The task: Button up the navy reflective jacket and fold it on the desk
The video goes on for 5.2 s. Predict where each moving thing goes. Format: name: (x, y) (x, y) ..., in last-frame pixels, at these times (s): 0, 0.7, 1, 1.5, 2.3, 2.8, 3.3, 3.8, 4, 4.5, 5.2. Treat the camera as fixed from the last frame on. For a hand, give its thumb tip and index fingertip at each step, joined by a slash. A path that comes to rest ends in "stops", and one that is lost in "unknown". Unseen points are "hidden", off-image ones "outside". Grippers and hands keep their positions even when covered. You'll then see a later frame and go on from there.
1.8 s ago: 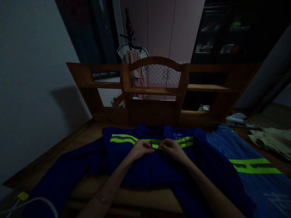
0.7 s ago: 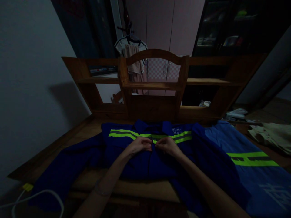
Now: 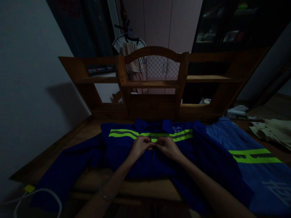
left hand: (156, 143)/(152, 144) (155, 144)/(153, 141) (156, 144)/(154, 144) (154, 145)/(152, 142) (154, 146)/(150, 147) (152, 144)/(151, 143) (152, 144)/(153, 145) (151, 145)/(154, 145) (151, 145)/(154, 145) (150, 141)/(152, 140) (156, 168)/(154, 165)
right hand: (157, 145)/(156, 146) (157, 142)/(156, 144) (158, 144)/(156, 145) (158, 145)/(157, 146) (158, 145)/(158, 146) (157, 145)/(156, 145) (157, 144)/(157, 146) (157, 144)/(153, 139) (158, 144)/(154, 143) (159, 139)/(158, 138) (166, 136)/(164, 135)

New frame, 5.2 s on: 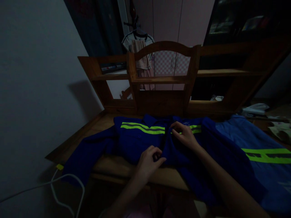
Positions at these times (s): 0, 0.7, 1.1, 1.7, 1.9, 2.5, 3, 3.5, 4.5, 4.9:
navy reflective jacket: (162, 145) (163, 146) (163, 146) (163, 146) (163, 146) (162, 146) (163, 145) (164, 143) (159, 139) (158, 141)
left hand: (164, 158)/(162, 156) (163, 164)/(159, 161) (163, 164)/(160, 164) (165, 163)/(162, 158) (163, 159)/(162, 159) (164, 165)/(164, 163) (158, 155)/(160, 153) (162, 162)/(165, 150) (145, 108)/(147, 104) (154, 117)/(153, 116)
right hand: (174, 130)/(172, 129) (171, 135)/(168, 133) (171, 134)/(167, 133) (170, 134)/(167, 132) (170, 134)/(167, 132) (170, 134)/(167, 132) (173, 131)/(170, 129) (183, 124)/(181, 123) (195, 109)/(196, 105) (158, 117)/(154, 108)

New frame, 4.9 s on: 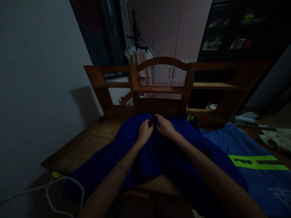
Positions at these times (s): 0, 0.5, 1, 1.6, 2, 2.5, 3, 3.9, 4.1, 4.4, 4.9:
left hand: (154, 124)/(153, 123) (157, 132)/(158, 129) (158, 133)/(158, 132) (157, 132)/(157, 131) (158, 131)/(158, 130) (158, 131)/(158, 129) (160, 132)/(162, 130) (158, 128)/(158, 127) (159, 127)/(159, 127) (159, 128)/(160, 128) (158, 127)/(158, 125)
right hand: (158, 124)/(154, 115) (161, 131)/(160, 129) (161, 132)/(159, 131) (160, 131)/(159, 130) (161, 131)/(160, 130) (161, 129)/(161, 130) stops

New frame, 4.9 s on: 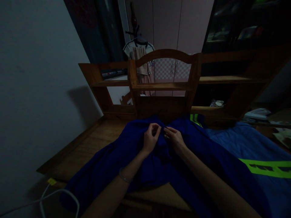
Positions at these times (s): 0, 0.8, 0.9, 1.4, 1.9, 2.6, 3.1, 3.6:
left hand: (160, 129)/(160, 127) (163, 144)/(160, 143) (160, 147)/(157, 144) (164, 150)/(161, 149) (153, 141)/(152, 140) (157, 151)/(158, 148) (156, 153)/(156, 149) (154, 149)/(153, 148)
right hand: (164, 129)/(164, 129) (170, 124)/(171, 124) (170, 125)/(171, 125) (170, 127)/(170, 126) (155, 146)/(156, 145) (158, 154)/(159, 159) (158, 156)/(158, 157) (157, 155)/(159, 155)

